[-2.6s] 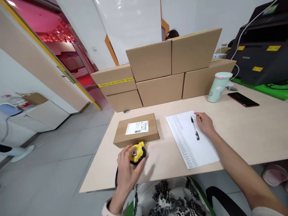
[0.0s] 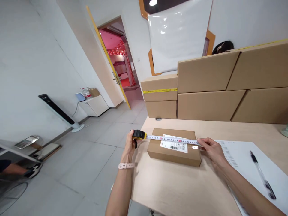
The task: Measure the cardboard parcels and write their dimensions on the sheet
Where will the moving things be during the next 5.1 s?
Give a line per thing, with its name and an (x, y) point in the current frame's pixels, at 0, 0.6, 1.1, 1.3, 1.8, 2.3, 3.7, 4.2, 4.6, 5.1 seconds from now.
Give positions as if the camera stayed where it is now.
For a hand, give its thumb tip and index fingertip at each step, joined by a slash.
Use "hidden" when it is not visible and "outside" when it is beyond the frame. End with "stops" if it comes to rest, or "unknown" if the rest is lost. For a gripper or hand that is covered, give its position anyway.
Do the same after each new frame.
yellow and black tape measure: (140, 135) (144, 136) (143, 138) (143, 138) (141, 138) (141, 139) (171, 194) (183, 197) (182, 193) (179, 202)
left hand: (134, 129)/(138, 130) (138, 132)/(141, 132) (137, 132)/(141, 134) (136, 132)/(141, 134) (134, 132)/(139, 134) (134, 132)/(139, 134) (159, 194)/(176, 188) outside/(188, 183) unknown
right hand: (197, 139)/(200, 142) (192, 138)/(194, 135) (192, 137)/(193, 132) (192, 137)/(193, 132) (193, 137)/(192, 132) (193, 137)/(192, 132) (223, 126)/(220, 122) (174, 127)/(174, 126) (172, 130)/(176, 132) (172, 130)/(176, 132)

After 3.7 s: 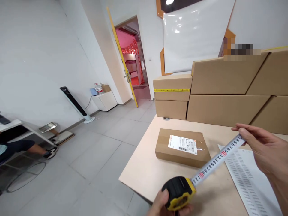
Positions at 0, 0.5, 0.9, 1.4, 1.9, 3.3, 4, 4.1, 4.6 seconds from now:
yellow and black tape measure: (178, 193) (189, 199) (188, 195) (186, 201) (186, 203) (187, 205) (187, 205) (187, 206) (154, 174)
left hand: (167, 190)/(184, 188) outside/(198, 184) unknown
right hand: (241, 130)/(237, 126) (184, 127)/(184, 127) (181, 130)/(184, 133) (181, 130)/(185, 133) (181, 130)/(185, 132) (181, 131)/(186, 132) (181, 130)/(186, 133) (181, 131)/(185, 133) (209, 128)/(203, 130)

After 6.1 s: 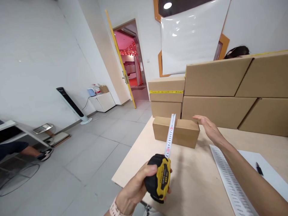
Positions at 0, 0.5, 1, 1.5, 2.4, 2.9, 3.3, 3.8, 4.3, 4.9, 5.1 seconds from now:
yellow and black tape measure: (158, 177) (160, 180) (164, 179) (164, 180) (164, 181) (164, 181) (165, 182) (166, 194) (179, 184) (170, 173) (170, 173)
left hand: (156, 168)/(167, 162) (159, 169)/(171, 168) (160, 161)/(176, 169) (160, 164)/(176, 171) (160, 165)/(177, 172) (161, 165)/(177, 172) (161, 168)/(176, 173) outside/(168, 160) (179, 209)/(186, 161) (155, 130)/(155, 127) (153, 119)/(156, 121)
right hand: (202, 118)/(193, 118) (179, 113)/(175, 118) (178, 112)/(176, 121) (176, 113)/(176, 122) (176, 113)/(176, 122) (176, 113)/(176, 123) (176, 114)/(179, 124) (210, 126)/(208, 123) (198, 168)/(193, 166) (213, 136)/(206, 134) (205, 127)/(196, 124)

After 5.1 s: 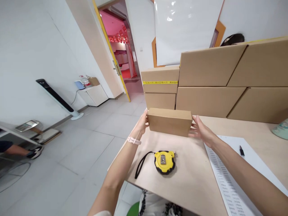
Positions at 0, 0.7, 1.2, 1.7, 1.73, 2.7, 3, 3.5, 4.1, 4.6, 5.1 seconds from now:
black and clear pen: (242, 152) (242, 152) (241, 161) (270, 159) (267, 158) (261, 153) (260, 154) (259, 154) (260, 153) stops
left hand: (147, 111)/(150, 113) (157, 132)/(152, 124) outside/(247, 183) (270, 215)/(242, 172) outside/(242, 172) (266, 214)/(242, 172) stops
right hand: (198, 116)/(189, 114) (211, 136)/(212, 135) (234, 148)/(235, 150) (242, 143)/(240, 150) (243, 143)/(238, 150) (230, 151)/(239, 157) stops

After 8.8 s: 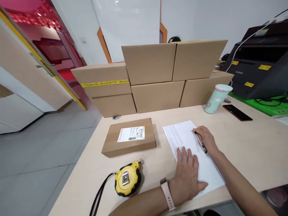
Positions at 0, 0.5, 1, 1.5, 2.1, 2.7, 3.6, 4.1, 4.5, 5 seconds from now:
yellow and black tape measure: (127, 180) (129, 179) (134, 193) (120, 192) (89, 139) (92, 142) (87, 142) (87, 142) (87, 141) (90, 140)
left hand: (213, 185)/(197, 156) (130, 198)/(124, 171) (135, 212)/(133, 176) outside/(119, 170) (79, 134)/(87, 135) (82, 138)/(89, 135) (79, 140)/(83, 136) stops

